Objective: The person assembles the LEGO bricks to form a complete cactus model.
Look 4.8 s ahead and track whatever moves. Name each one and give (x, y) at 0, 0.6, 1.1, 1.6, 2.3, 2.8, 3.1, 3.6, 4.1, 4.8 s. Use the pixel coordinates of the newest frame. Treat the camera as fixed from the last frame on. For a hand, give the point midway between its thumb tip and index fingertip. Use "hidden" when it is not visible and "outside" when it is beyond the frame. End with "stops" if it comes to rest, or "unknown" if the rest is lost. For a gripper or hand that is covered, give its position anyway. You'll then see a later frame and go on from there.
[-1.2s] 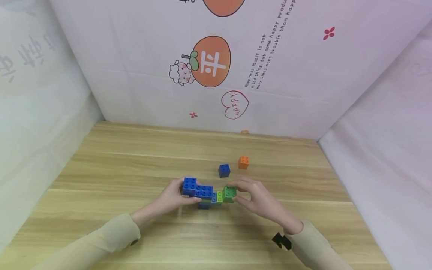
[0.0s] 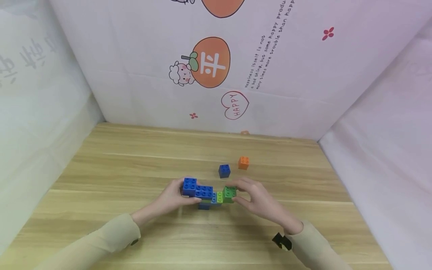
right hand: (233, 193) (234, 192) (243, 181) (251, 171) (255, 163) (252, 160) (253, 160) (251, 161) stops

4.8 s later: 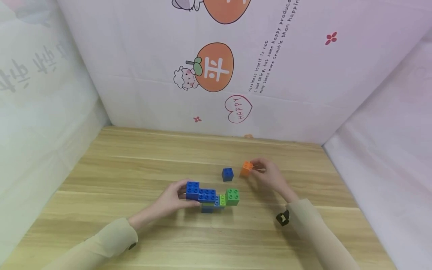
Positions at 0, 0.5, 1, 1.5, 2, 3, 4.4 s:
orange square LEGO brick: (246, 169) (240, 170) (234, 172) (228, 175) (222, 181) (214, 189) (212, 190)
right hand: (254, 168) (248, 170) (241, 172) (236, 176) (230, 180) (221, 189) (218, 192)

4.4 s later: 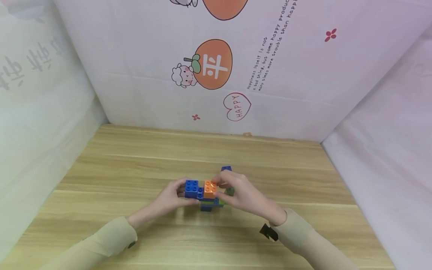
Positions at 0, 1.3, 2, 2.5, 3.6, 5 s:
right hand: (217, 191) (217, 192) (217, 193) (218, 192) (233, 170) (234, 172)

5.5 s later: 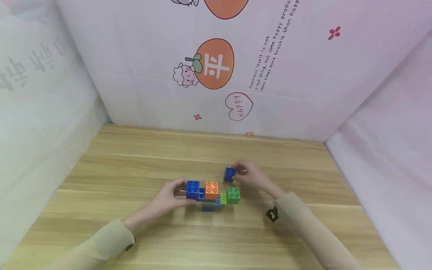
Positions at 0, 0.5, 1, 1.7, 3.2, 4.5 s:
blue square LEGO brick: (229, 174) (225, 174) (223, 172) (221, 172) (213, 183) (213, 183)
right hand: (237, 174) (233, 173) (231, 172) (230, 173) (221, 183) (221, 186)

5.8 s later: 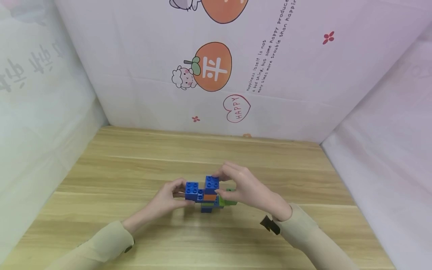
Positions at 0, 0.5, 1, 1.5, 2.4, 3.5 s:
orange square LEGO brick: (210, 197) (210, 197) (210, 197) (210, 197) (210, 197) (209, 188)
blue square LEGO brick: (212, 184) (212, 184) (212, 184) (212, 184) (211, 184) (211, 175)
right hand: (220, 186) (226, 185) (238, 196) (239, 195) (238, 196) (238, 191)

